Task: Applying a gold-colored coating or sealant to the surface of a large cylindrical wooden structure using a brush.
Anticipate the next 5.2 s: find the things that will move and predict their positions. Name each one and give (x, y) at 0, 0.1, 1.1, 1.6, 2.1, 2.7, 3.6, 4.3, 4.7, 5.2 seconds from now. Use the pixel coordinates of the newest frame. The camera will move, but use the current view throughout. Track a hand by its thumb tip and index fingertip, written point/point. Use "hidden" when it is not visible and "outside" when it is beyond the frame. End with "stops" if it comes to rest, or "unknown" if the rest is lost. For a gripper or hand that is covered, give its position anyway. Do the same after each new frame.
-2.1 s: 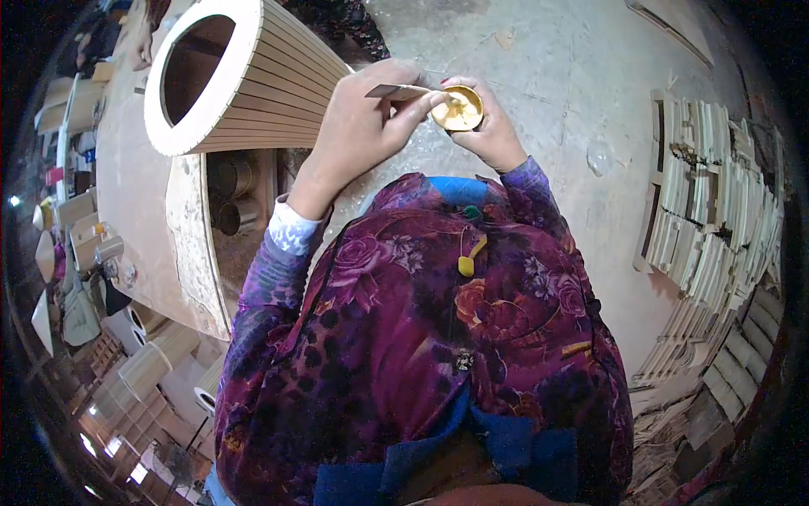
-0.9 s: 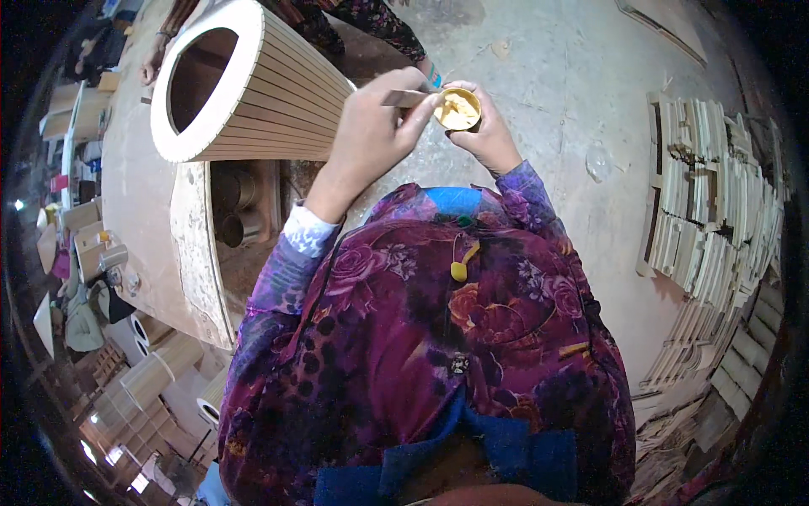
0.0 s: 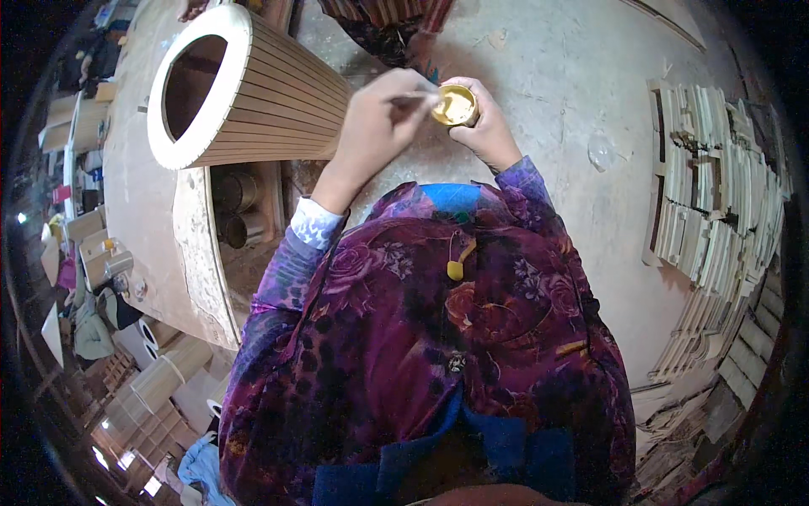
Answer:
small cup of yellow paste: (455, 105) (459, 107) (552, 148) (594, 168) (632, 143) (645, 73) outside outside outside hidden
flat wooden-handled putty knife: (417, 96) (424, 113) (534, 125) (593, 159) (617, 114) (619, 37) outside outside hidden hidden
left hand: (437, 102)/(433, 96) (440, 116)/(436, 107) (561, 150)/(557, 140) (605, 173)/(595, 167) (632, 126)/(622, 130) (631, 41)/(629, 47) outside outside unknown
right hand: (452, 128)/(447, 89) (453, 128)/(449, 89) (546, 172)/(550, 131) (582, 186)/(593, 150) (624, 152)/(638, 130) (638, 79)/(653, 63) (627, 10)/outside outside outside unknown

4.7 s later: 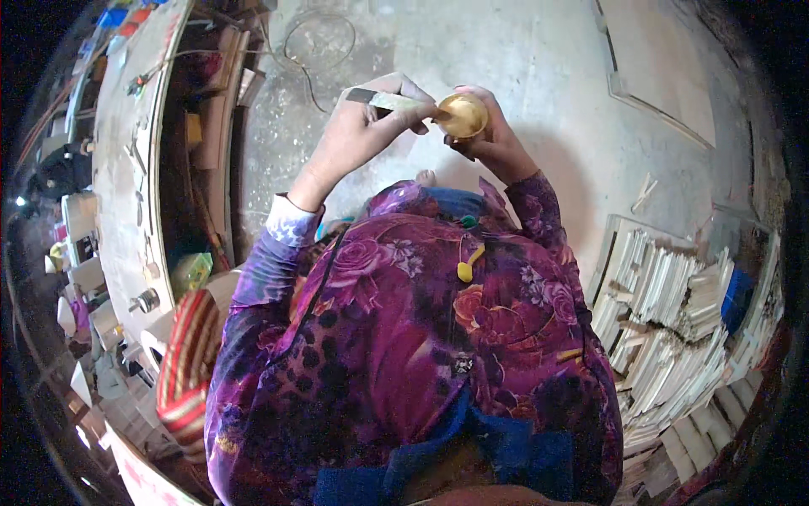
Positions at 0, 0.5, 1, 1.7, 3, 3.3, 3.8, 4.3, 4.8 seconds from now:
small cup of yellow paste: (463, 116) (357, 1) outside outside outside outside hidden hidden hidden
flat wooden-handled putty knife: (394, 102) outside outside outside outside hidden hidden hidden hidden
left hand: (424, 113)/(430, 114) outside outside outside outside unknown
right hand: (453, 147)/(455, 98) (352, 23)/outside outside outside outside outside unknown

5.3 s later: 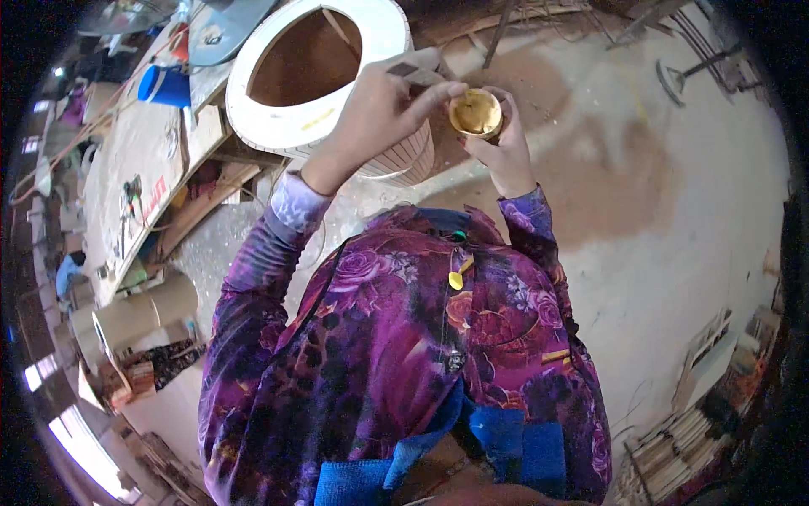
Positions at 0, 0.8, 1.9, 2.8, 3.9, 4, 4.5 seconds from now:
small cup of yellow paste: (475, 114) (530, 57) outside outside outside outside outside
flat wooden-handled putty knife: (426, 77) (531, 15) outside outside outside outside outside
left hand: (457, 108)/(455, 104) (548, 34)/(535, 28) outside outside outside outside outside
right hand: (464, 139)/(477, 95) (515, 70)/(518, 42) outside outside outside outside outside

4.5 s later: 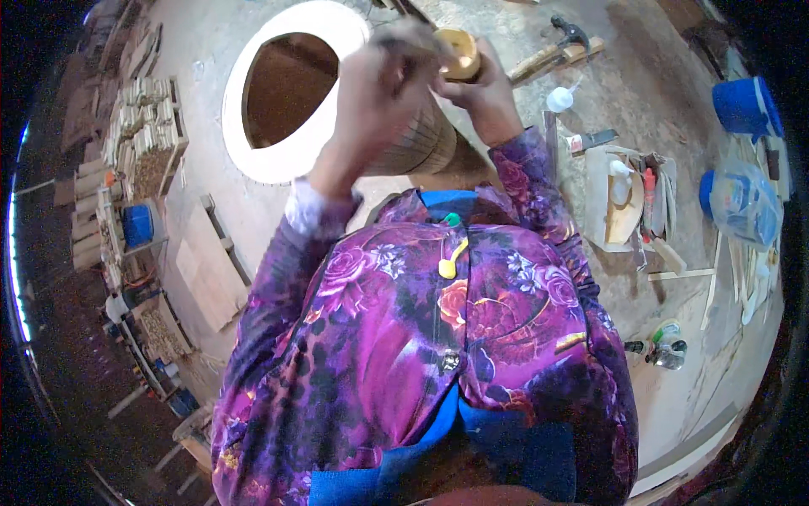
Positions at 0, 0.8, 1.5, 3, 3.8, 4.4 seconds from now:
small cup of yellow paste: (458, 56) (459, 53) (434, 68) (505, 69) (500, 90) (485, 88)
flat wooden-handled putty knife: (415, 48) (414, 63) (333, 78) (331, 79) (430, 59) (474, 41)
left hand: (417, 68)/(427, 52) (417, 62)/(423, 54) (369, 72)/(369, 66) (348, 73)/(357, 61) (445, 83)/(461, 73) (478, 72)/(479, 58)
right hand: (427, 90)/(440, 43) (423, 84)/(439, 42) (419, 102)/(430, 52) (482, 92)/(508, 56) (482, 120)/(488, 73) (452, 105)/(471, 61)

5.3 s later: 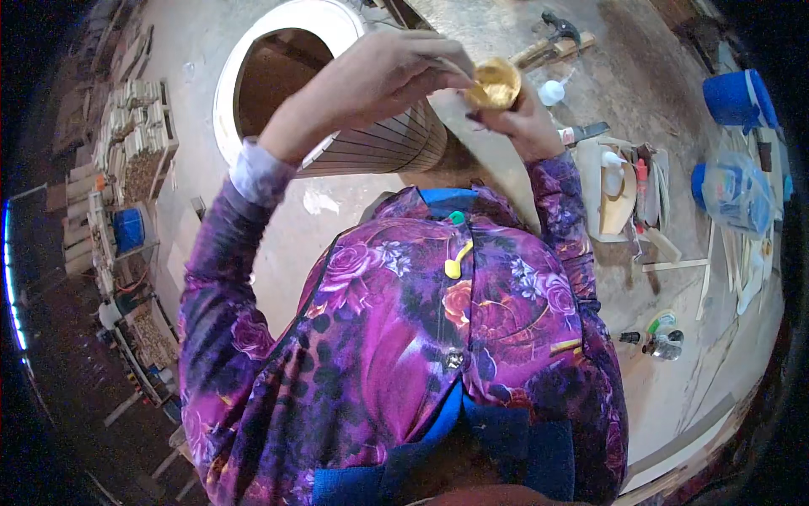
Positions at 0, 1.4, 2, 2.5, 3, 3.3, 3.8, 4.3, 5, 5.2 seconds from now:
small cup of yellow paste: (493, 85) (496, 133) (468, 184) (459, 212) (408, 197) (418, 186) (467, 169) (540, 177) (593, 213) (603, 222)
flat wooden-handled putty knife: (449, 66) (454, 111) (417, 160) (399, 207) (359, 211) (365, 205) (453, 205) (509, 191) (551, 186) (583, 193)
left hand: (457, 90)/(464, 82) (471, 137)/(476, 126) (434, 168)/(443, 163) (411, 208)/(419, 201) (364, 216)/(367, 207) (379, 209)/(383, 209) (459, 212)/(461, 202) (528, 199)/(533, 192) (557, 179)/(555, 177) (590, 191)/(588, 190)
right hand: (471, 130)/(470, 68) (477, 162)/(485, 109) (461, 208)/(455, 167) (457, 235)/(454, 202) (415, 221)/(396, 186) (417, 214)/(404, 177) (449, 203)/(464, 161) (521, 197)/(543, 166) (578, 229)/(595, 199) (588, 237)/(605, 209)

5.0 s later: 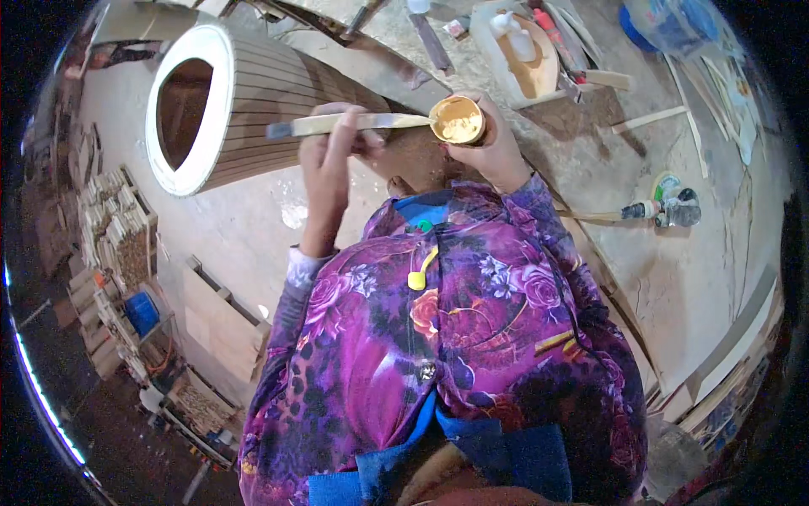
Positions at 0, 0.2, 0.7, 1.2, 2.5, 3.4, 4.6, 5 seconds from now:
small cup of yellow paste: (456, 120) (481, 124) (547, 140) (631, 168) (587, 137) (578, 136) (613, 128) (619, 129)
flat wooden-handled putty knife: (351, 123) (393, 108) (497, 158) (436, 125) (550, 165) (532, 145) (518, 146) (555, 119)
left hand: (348, 113)/(359, 110) (395, 100)/(407, 100) (493, 164)/(508, 147) (441, 131)/(449, 121) (520, 175)/(551, 134) (509, 159)/(542, 142) (511, 157)/(516, 148) (563, 156)/(580, 124)
right hand: (444, 148)/(451, 103) (466, 152)/(476, 107) (526, 166)/(539, 122) (598, 177)/(617, 148) (565, 144)/(598, 121) (563, 144)/(595, 122) (600, 142)/(633, 120) (623, 171)/(652, 150)

